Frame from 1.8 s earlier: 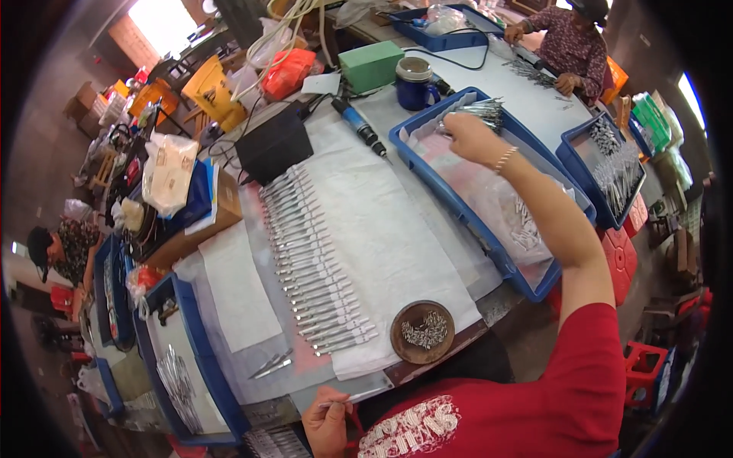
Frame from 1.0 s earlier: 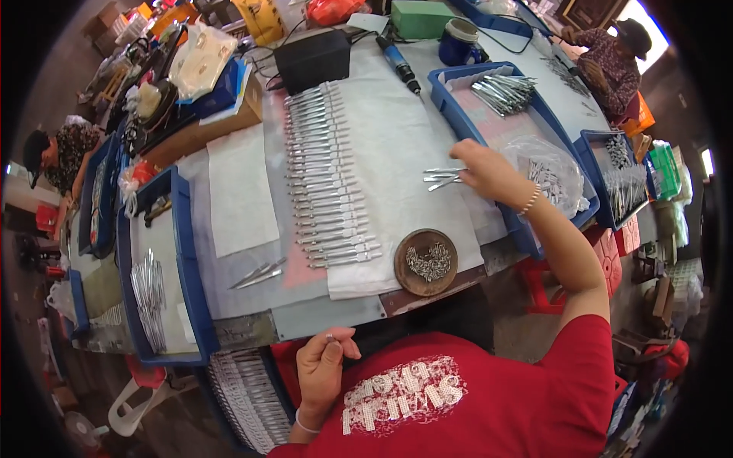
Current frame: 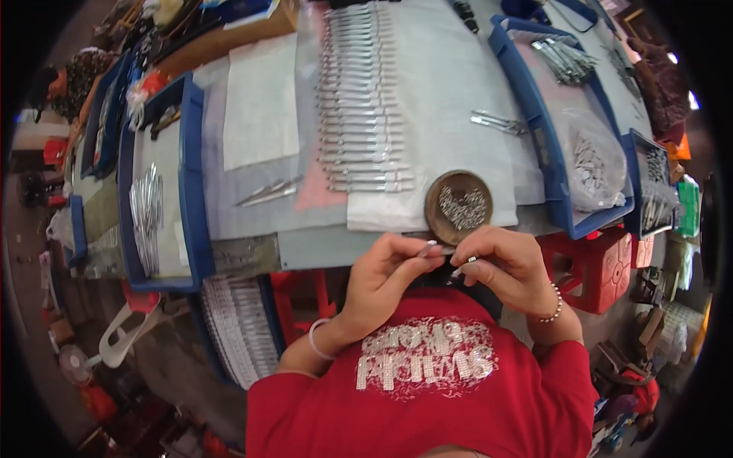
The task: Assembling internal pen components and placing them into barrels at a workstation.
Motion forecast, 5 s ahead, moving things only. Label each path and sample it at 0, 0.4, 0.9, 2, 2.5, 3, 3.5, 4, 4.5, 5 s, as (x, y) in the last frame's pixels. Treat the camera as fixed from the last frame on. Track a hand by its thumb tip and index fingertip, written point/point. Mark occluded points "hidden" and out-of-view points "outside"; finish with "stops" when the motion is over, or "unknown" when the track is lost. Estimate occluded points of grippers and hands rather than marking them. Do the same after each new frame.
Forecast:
pointed metal compass leg: (433, 246) (437, 257) (429, 293) (444, 261) (452, 261) (458, 264) (450, 265) (460, 272) (465, 283) (451, 289)
metal compass leg: (462, 269) (447, 254) (435, 289) (448, 262) (455, 263) (460, 266) (452, 267) (463, 273) (468, 284) (454, 290)
white plastic compass head: hidden hidden hidden hidden hidden hidden hidden (582, 157) (494, 247) (472, 254)
left hand: (419, 261)/(424, 249) (431, 269)/(431, 260) (440, 272)/(434, 270) (438, 224)/(456, 246) (453, 241)/(461, 260) (458, 245)/(463, 263) (448, 242)/(459, 261) (462, 252)/(471, 269) (469, 252)/(485, 274) (453, 254)/(474, 271)
right hand: (466, 261)/(466, 254) (440, 264)/(444, 254) (441, 251)/(447, 257) (462, 231)/(466, 242) (591, 185)/(588, 176) (566, 167)/(565, 160) (557, 154)/(556, 151) (581, 175)/(582, 161) (506, 249)/(497, 235) (484, 255)/(473, 241)

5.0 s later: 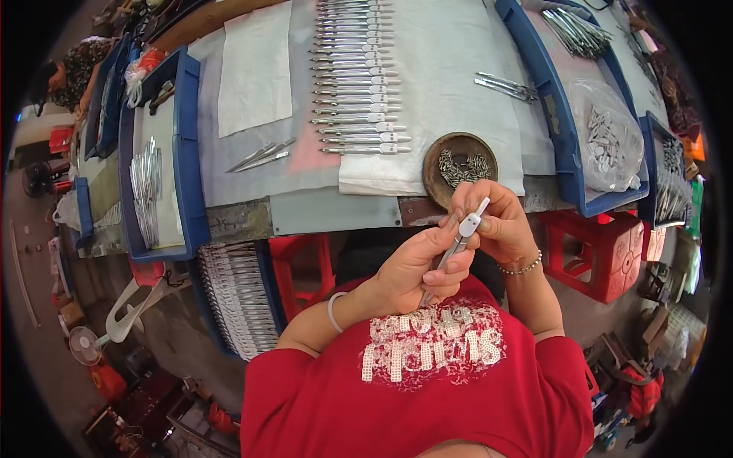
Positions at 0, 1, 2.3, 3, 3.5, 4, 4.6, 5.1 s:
pointed metal compass leg: (447, 259) (443, 253) (411, 234) (420, 227) (430, 229) (440, 245) (432, 244) (407, 226)
metal compass leg: (450, 260) (447, 254) (415, 234) (423, 227) hidden hidden hidden (410, 226)
white plastic compass head: (472, 221) (460, 222) (423, 199) (434, 194) (442, 201) (452, 214) (447, 207) (418, 190)
small metal screw: hidden hidden (465, 163) (440, 199) (445, 204) hidden hidden hidden
left hand: (451, 219)/(473, 240) (444, 214)/(467, 232) (403, 196)/(431, 213) (417, 192)/(438, 208) (429, 202)/(441, 217) (439, 214)/(461, 202) (430, 206)/(451, 211) (401, 189)/(430, 201)
right hand: (485, 222)/(473, 207) (470, 132)/(457, 148) (477, 167)/(474, 158) (457, 203)/(459, 196) (446, 209)/(448, 185) (445, 216)/(439, 209) (446, 208)/(438, 193) (468, 167)/(469, 159)

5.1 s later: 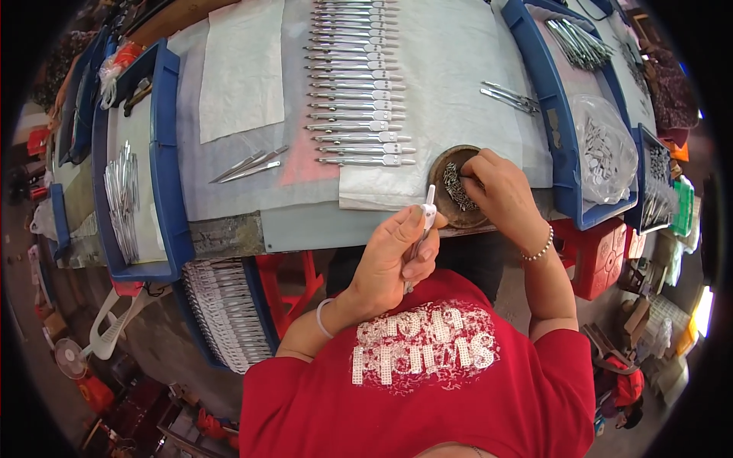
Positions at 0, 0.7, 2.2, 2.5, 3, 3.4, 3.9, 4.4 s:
pointed metal compass leg: (417, 247) (429, 238) (437, 254) (432, 269) (415, 286) (403, 262) (408, 265) (369, 263)
metal compass leg: (420, 247) (432, 239) (440, 256) (435, 270) (419, 287) (416, 277) (412, 266) (374, 263)
white plastic compass head: (428, 210) (440, 202) (460, 221) (454, 227) (429, 263) (401, 243) (422, 235) (389, 235)
small metal screw: (463, 175) (448, 215) hidden hidden hidden hidden hidden hidden
left hand: (412, 210)/(440, 221) (421, 206)/(444, 223) (452, 231)/(470, 223) (441, 224)/(466, 222) (431, 230)/(454, 249) (434, 225)/(448, 242) (426, 211)/(453, 232) (417, 207)/(437, 211)
right hand: (472, 180)/(473, 172) (463, 218)/(464, 211) (461, 239)/(450, 223) (458, 230)/(446, 222) (485, 144)/(470, 166) (454, 140)/(442, 163) (464, 131)/(454, 152) (441, 232)/(431, 219)

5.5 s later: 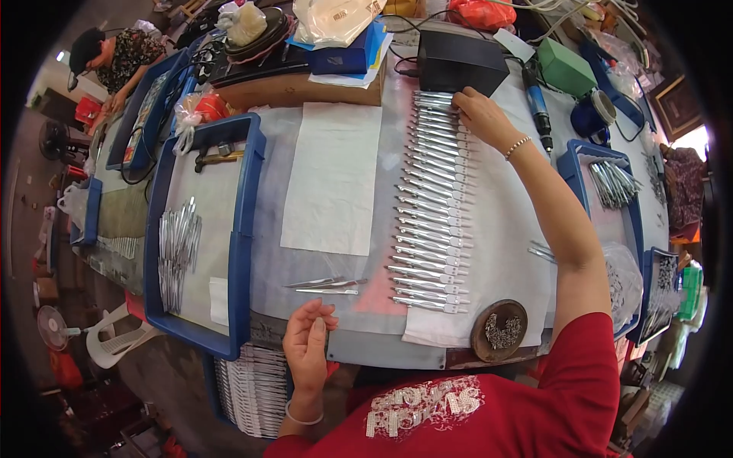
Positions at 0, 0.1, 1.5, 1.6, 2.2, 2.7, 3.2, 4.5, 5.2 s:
white plastic compass head: (456, 101) (456, 102) (470, 106) stops
pointed metal compass leg: hidden hidden (360, 336) (401, 350) (472, 376) (465, 382) (469, 366) (470, 372) (473, 362)
left hand: (321, 321)/(318, 302) (322, 320)/(319, 301) (361, 325)/(353, 328) (382, 347)/(373, 352) (455, 390)/(457, 377) (464, 393)/(458, 390) (467, 382)/(462, 382) (467, 377)/(470, 376) (472, 380)/(462, 371)
right hand: (466, 111)/(460, 107) (466, 111)/(461, 107) (457, 391)/(454, 378) (458, 388)/(454, 373) (477, 369)/(471, 369) (472, 359)/(467, 364) (472, 347)/(466, 353) (473, 349)/(473, 354) (481, 347)/(475, 351)

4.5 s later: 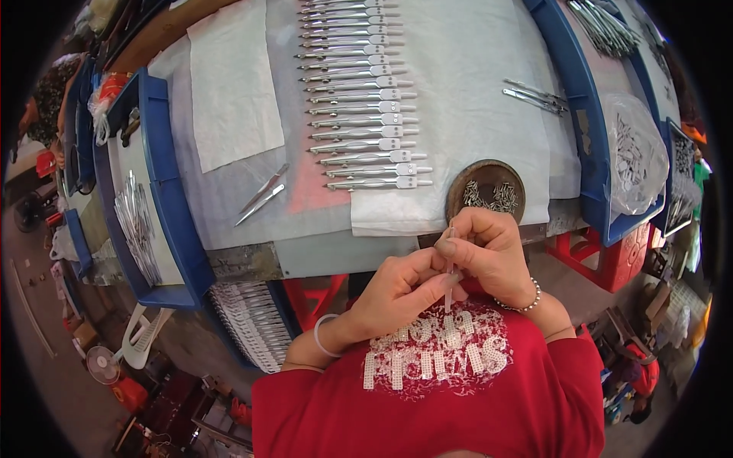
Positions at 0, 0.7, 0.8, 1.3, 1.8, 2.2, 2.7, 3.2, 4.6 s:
pointed metal compass leg: (449, 273) (451, 258) (451, 255) (420, 259) (373, 292) (374, 266) (435, 268) (453, 280) (451, 292)
metal compass leg: hidden hidden hidden hidden (509, 79) (556, 101) (446, 270) (464, 284) (455, 293)
left hand: (448, 279)/(454, 276) (456, 282)/(439, 271) (456, 280)/(439, 267) (411, 278)/(409, 266) (373, 290)/(385, 277) (379, 270)/(390, 242) (426, 281)/(430, 265) (443, 296)/(447, 283) (472, 273)/(462, 265)
right hand: (444, 240)/(448, 247) (457, 236)/(450, 241) (459, 231)/(449, 238) (486, 177)/(479, 169) (523, 80)/(524, 78) (551, 119)/(557, 111) (443, 279)/(446, 267) (451, 295)/(459, 282) (467, 241)/(473, 249)

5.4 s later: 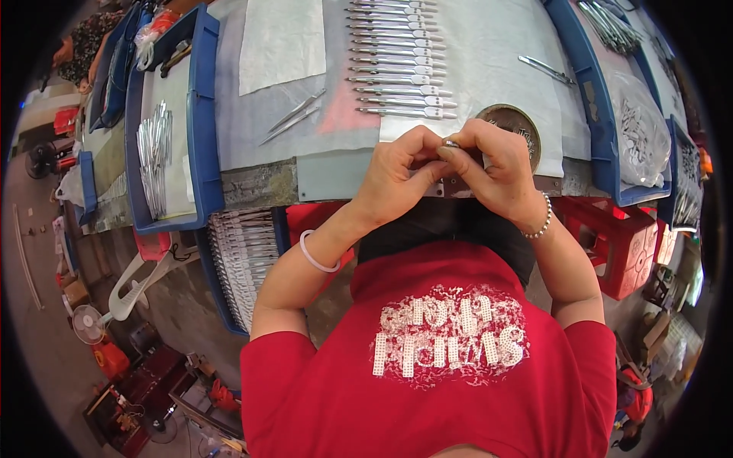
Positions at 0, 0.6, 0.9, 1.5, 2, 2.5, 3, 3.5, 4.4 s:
pointed metal compass leg: (446, 144) (481, 210) (493, 207) (491, 202) (502, 211) (499, 216) (519, 230) (496, 232) (490, 228)
metal compass leg: (452, 144) (485, 212) (497, 210) (493, 205) (504, 214) (501, 219) (522, 232) (500, 234) (493, 230)
white plastic compass head: hidden hidden hidden hidden hidden hidden (580, 196) (526, 193) (514, 197)
left hand: (444, 165)/(445, 156) (470, 172)/(488, 189) (493, 182)/(505, 205) (486, 177)/(499, 201) (499, 187)/(509, 211) (498, 195)/(506, 218) (532, 189)/(544, 216) (504, 195)/(524, 221) (498, 189)/(517, 209)
right hand: (445, 154)/(458, 150) (500, 178)/(503, 188) (570, 178)/(567, 171) (603, 143)/(600, 129) (606, 119)/(602, 113) (607, 122)/(605, 115) (587, 202)/(582, 182) (537, 196)/(527, 183) (527, 108)/(517, 124)

